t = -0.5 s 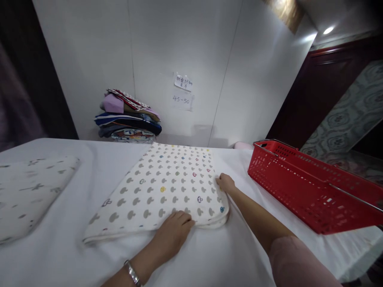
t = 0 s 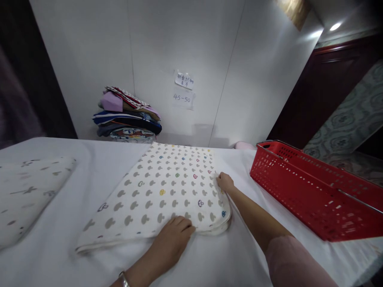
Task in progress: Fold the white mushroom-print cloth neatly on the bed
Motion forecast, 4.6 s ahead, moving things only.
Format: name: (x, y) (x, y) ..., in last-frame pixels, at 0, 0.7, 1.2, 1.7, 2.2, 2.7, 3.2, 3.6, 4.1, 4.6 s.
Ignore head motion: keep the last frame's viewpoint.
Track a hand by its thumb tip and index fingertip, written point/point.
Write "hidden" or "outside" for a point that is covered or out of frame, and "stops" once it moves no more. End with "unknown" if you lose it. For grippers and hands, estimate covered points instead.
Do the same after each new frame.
white mushroom-print cloth: (171, 183) (170, 183) (170, 183) (170, 183) (170, 183) (173, 184) (174, 187) stops
left hand: (187, 237)/(196, 235) (186, 237)/(195, 236) (186, 237)/(196, 235) (186, 236)/(196, 234) (186, 235)/(196, 233) (187, 234)/(197, 230) (192, 233)/(196, 231) (191, 233)/(195, 232) (208, 234)/(209, 233) (209, 234)/(211, 230)
right hand: (219, 178)/(219, 179) (221, 179)/(220, 180) (218, 175)/(220, 178) (217, 173)/(218, 175) (219, 174)/(219, 173) (235, 211)/(228, 207) (229, 228)/(225, 229) (228, 230)/(225, 233) (230, 231)/(225, 233) (230, 234)/(225, 234)

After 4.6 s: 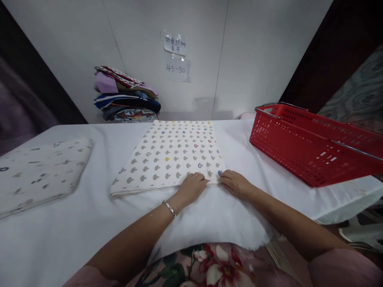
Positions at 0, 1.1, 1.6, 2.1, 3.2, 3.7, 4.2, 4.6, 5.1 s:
left hand: (206, 185)/(208, 183) (205, 179)/(205, 182) (205, 177)/(205, 180) (206, 183)/(206, 183) (208, 187)/(212, 188) (204, 190)/(207, 188) (127, 200)/(133, 193) (116, 198)/(119, 190) (103, 197)/(107, 194)
right hand: (222, 184)/(219, 184) (221, 176)/(219, 178) (220, 175)/(219, 177) (220, 183)/(221, 185) (224, 186)/(222, 187) (221, 187)/(215, 187) (221, 189)/(216, 187) stops

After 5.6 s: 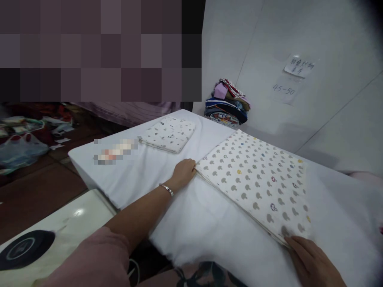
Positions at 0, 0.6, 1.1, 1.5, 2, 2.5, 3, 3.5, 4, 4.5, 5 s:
left hand: (192, 169)/(194, 169) (203, 173)/(205, 174) (201, 172)/(202, 172) (200, 172)/(202, 173) (200, 171)/(203, 173) (196, 175)/(202, 175) (197, 173)/(201, 173) (197, 176)/(203, 173) (199, 170)/(201, 170) (196, 171)/(198, 169) (196, 170)/(199, 165)
right hand: (292, 252)/(285, 238) (249, 212)/(243, 203) (217, 181)/(215, 182) (215, 183)/(212, 178) (216, 183)/(211, 179) (216, 186)/(210, 180) (217, 185)/(211, 178) (217, 183)/(212, 177) (216, 182)/(212, 177) (215, 182)/(213, 181) (216, 182)/(212, 180)

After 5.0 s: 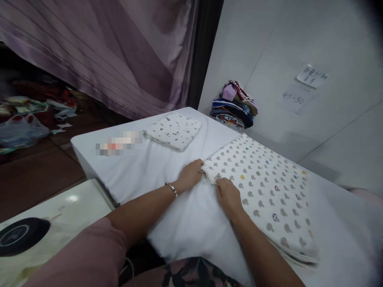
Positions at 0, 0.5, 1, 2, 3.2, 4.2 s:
left hand: (200, 171)/(203, 167) (195, 174)/(200, 167) (202, 173)/(200, 160) (204, 181)/(198, 163) (191, 172)/(194, 170) (190, 175)/(194, 175)
right hand: (219, 186)/(216, 183) (215, 189)/(212, 187) (218, 186)/(214, 184) (215, 190)/(211, 190) (212, 191)/(209, 189) (226, 203)/(222, 206)

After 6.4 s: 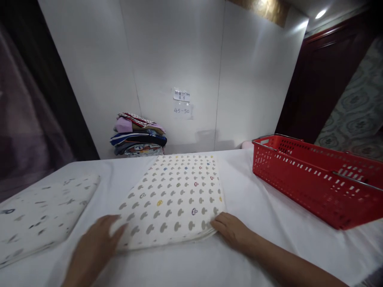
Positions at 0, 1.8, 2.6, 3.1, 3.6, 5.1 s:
white mushroom-print cloth: (175, 191) (165, 211) (172, 187) (179, 165) (184, 154) (184, 188)
right hand: (218, 229)/(212, 228) (223, 175)/(226, 177) unknown

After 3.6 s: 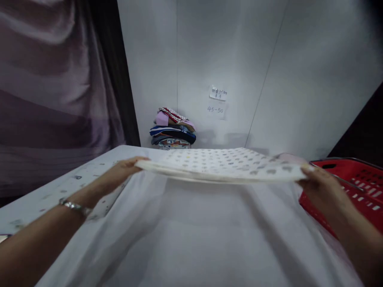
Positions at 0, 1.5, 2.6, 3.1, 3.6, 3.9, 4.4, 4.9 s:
white mushroom-print cloth: (218, 163) (210, 199) (204, 201) (205, 200) (202, 200) stops
left hand: (149, 166)/(149, 163) (144, 249)/(159, 235) (130, 251)/(129, 244) (139, 244)/(136, 248) (139, 243)/(135, 247) (136, 238)/(136, 247) (135, 238)/(137, 246) (134, 242)/(133, 249)
right hand: (299, 169)/(299, 167) (273, 244)/(268, 231) (153, 257)/(151, 257) (143, 251)/(139, 249) (145, 248)/(140, 247) (140, 257)/(138, 248) (147, 245)/(141, 246) (146, 247)/(141, 248)

